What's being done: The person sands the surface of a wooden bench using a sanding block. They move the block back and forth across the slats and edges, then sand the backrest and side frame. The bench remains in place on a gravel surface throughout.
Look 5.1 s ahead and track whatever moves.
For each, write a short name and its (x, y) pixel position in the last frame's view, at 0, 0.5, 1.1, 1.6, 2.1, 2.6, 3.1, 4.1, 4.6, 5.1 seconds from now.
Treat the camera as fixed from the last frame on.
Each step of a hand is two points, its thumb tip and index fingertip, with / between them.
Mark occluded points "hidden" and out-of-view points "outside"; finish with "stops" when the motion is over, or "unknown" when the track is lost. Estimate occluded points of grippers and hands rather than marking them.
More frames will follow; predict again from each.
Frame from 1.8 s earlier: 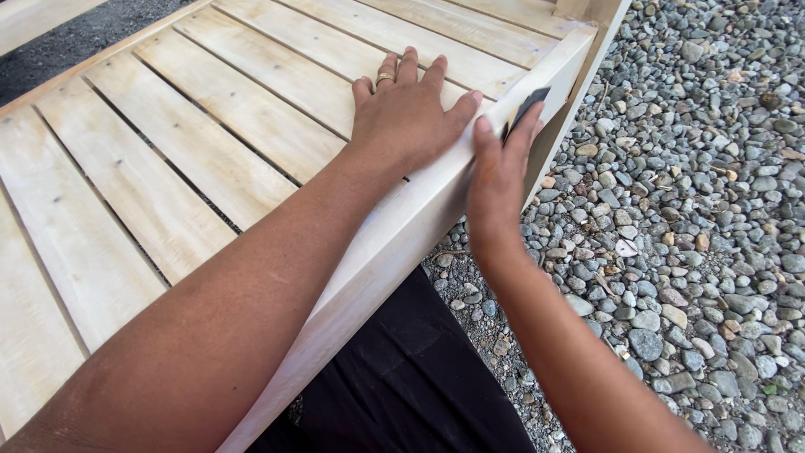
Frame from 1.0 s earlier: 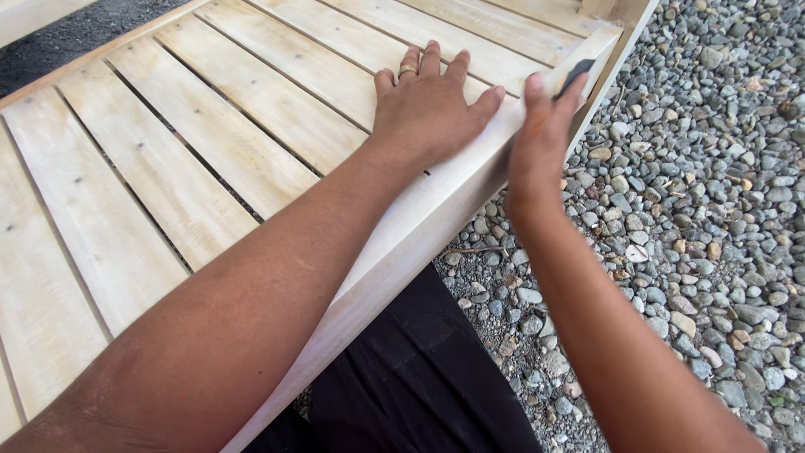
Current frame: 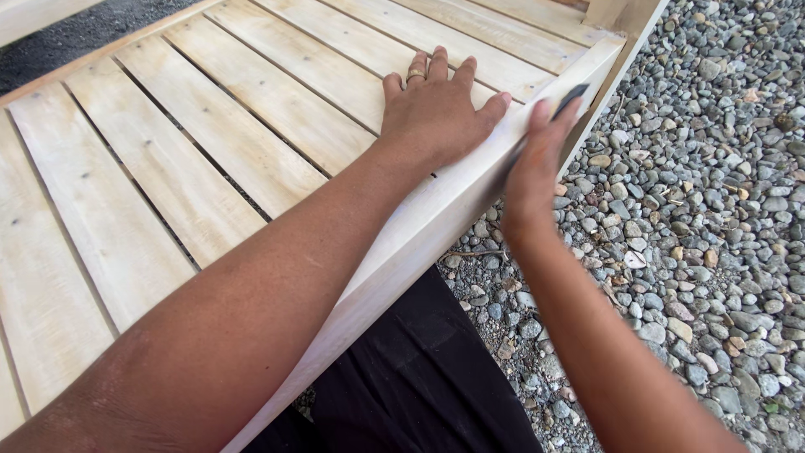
black sandpaper sanding block: (563, 106) (549, 60) (562, 45) (525, 42) (532, 66) (557, 44) (553, 79) (563, 95) (579, 49) (557, 83)
left hand: (503, 100)/(466, 58) (502, 99)/(467, 56) (501, 102)/(462, 53) (490, 98)/(462, 55) (498, 63)/(460, 55) (499, 64)/(457, 52) (500, 70)/(457, 54) (469, 116)/(439, 57) (461, 125)/(432, 80) (460, 129)/(437, 80)
right hand: (547, 108)/(576, 100) (528, 81)/(552, 43) (521, 61)/(525, 31) (487, 66)/(486, 34) (495, 86)/(494, 59) (513, 57)/(515, 30) (507, 88)/(518, 59) (516, 102)/(529, 81) (536, 48)/(550, 20) (506, 83)/(524, 51)

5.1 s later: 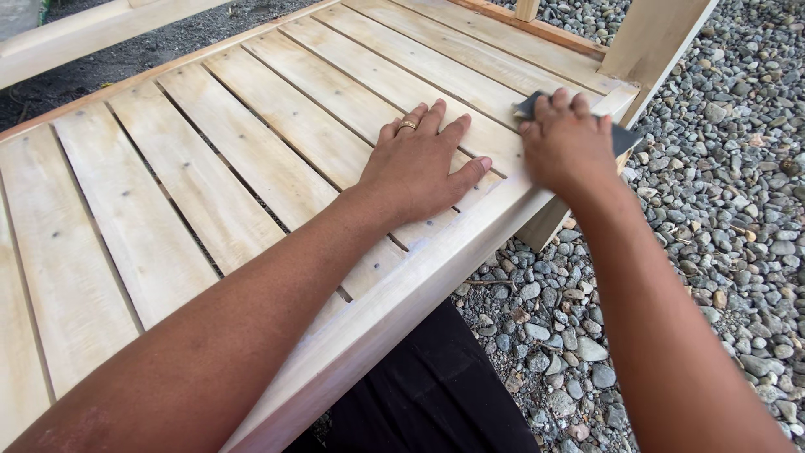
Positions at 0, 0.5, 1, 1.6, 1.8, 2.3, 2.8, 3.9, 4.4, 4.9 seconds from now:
black sandpaper sanding block: (576, 123) (583, 105) (563, 125) (565, 126) (563, 120) (590, 103) (578, 108) (522, 66) (581, 105) (577, 109)
left hand: (487, 163)/(464, 117) (487, 164)/(463, 117) (489, 170)/(465, 120) (486, 171)/(465, 122) (489, 171)/(467, 122) (486, 169)/(466, 119) (486, 171)/(466, 121) (448, 115)/(424, 81) stops
right hand: (528, 121)/(545, 93) (531, 103)/(536, 78) (512, 127)/(516, 97) (511, 128)/(516, 99) (514, 124)/(519, 94) (536, 107)/(533, 88) (523, 117)/(521, 95) (454, 87)/(478, 54) (513, 96)/(540, 71) (499, 104)/(533, 74)

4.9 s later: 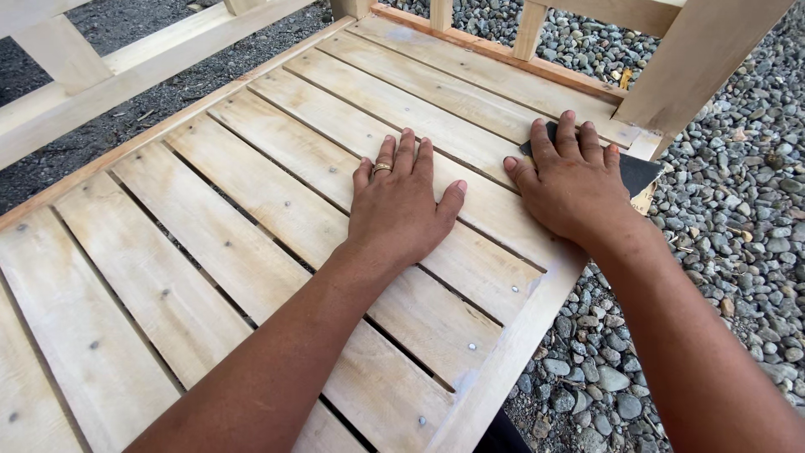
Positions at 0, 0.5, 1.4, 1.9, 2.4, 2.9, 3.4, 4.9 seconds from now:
black sandpaper sanding block: (591, 160) (534, 122) (537, 119) (526, 108) (568, 141) (520, 92) (535, 113) (565, 168)
right hand: (506, 160)/(536, 119) (463, 138)/(475, 97) (468, 138)/(495, 99) (458, 134)/(483, 90) (480, 160)/(519, 112) (467, 120)/(479, 81) (482, 143)/(491, 98) (513, 199)/(517, 152)

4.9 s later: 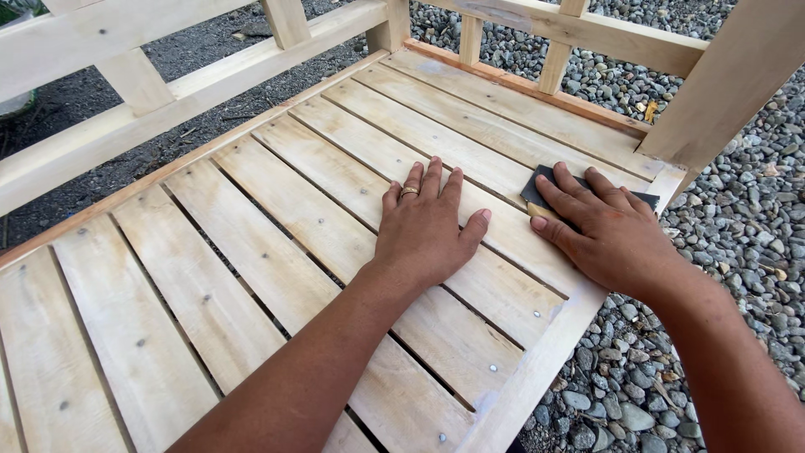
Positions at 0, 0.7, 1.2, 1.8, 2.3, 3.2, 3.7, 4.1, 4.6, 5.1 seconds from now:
black sandpaper sanding block: (586, 198) (569, 176) (563, 141) (593, 190) (572, 140) (532, 129) (541, 185) (513, 136) (546, 191) (516, 153)
right hand: (533, 225)/(539, 179) (516, 201)/(527, 157) (507, 167)/(521, 127) (537, 219)/(546, 170) (513, 156)/(533, 122) (477, 152)/(487, 118) (495, 210)/(489, 174) (470, 163)/(469, 130) (509, 244)/(507, 193) (479, 189)/(482, 152)

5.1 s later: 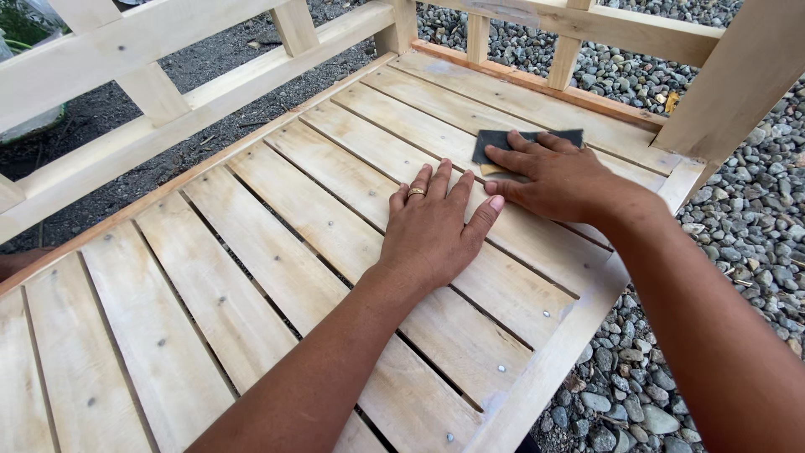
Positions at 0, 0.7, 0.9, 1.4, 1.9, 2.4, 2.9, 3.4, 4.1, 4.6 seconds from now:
black sandpaper sanding block: (526, 150) (496, 130) (525, 179) (524, 157) (534, 182) (585, 177) (607, 173) (623, 170) (618, 179) (608, 178)
left hand: (498, 203)/(468, 174) (500, 204)/(467, 171) (498, 206)/(465, 173) (498, 206)/(467, 174) (495, 212)/(467, 173) (495, 215)/(469, 173) stops
right hand: (488, 187)/(491, 149) (466, 154)/(469, 122) (506, 211)/(498, 175) (510, 181)/(515, 143) (529, 216)/(524, 173) (581, 209)/(581, 169) (594, 207)/(596, 168) (611, 204)/(611, 168) (602, 214)/(608, 176) (592, 216)/(600, 178)

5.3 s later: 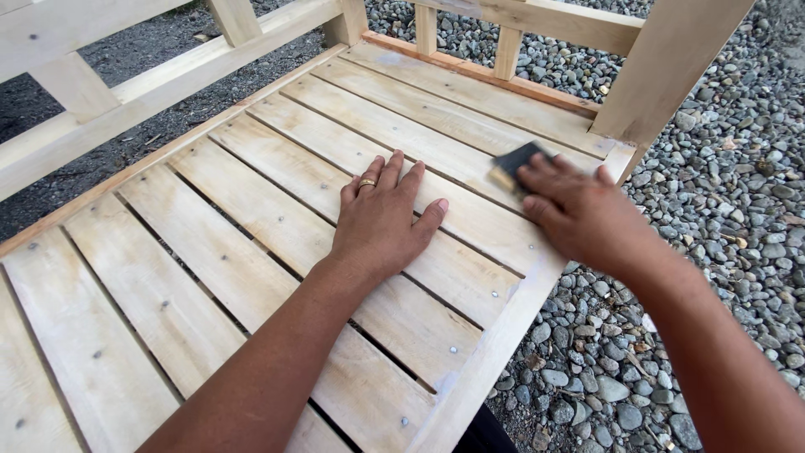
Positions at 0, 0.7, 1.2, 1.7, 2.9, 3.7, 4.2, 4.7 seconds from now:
black sandpaper sanding block: (528, 169) (547, 138) (547, 133) (559, 125) (559, 133) (627, 56) (670, 48) (656, 78)
left hand: (442, 207)/(415, 169) (444, 202)/(415, 161) (522, 138)/(498, 110) (525, 128)/(499, 117) (550, 128)/(506, 121) (537, 150)/(497, 119) stops
right hand: (522, 206)/(525, 170) (516, 161)/(549, 127) (528, 152)/(563, 126) (553, 141)/(566, 133) (550, 144)/(556, 128) (613, 96)/(592, 59) (618, 114)/(606, 74) (638, 123)/(594, 96)

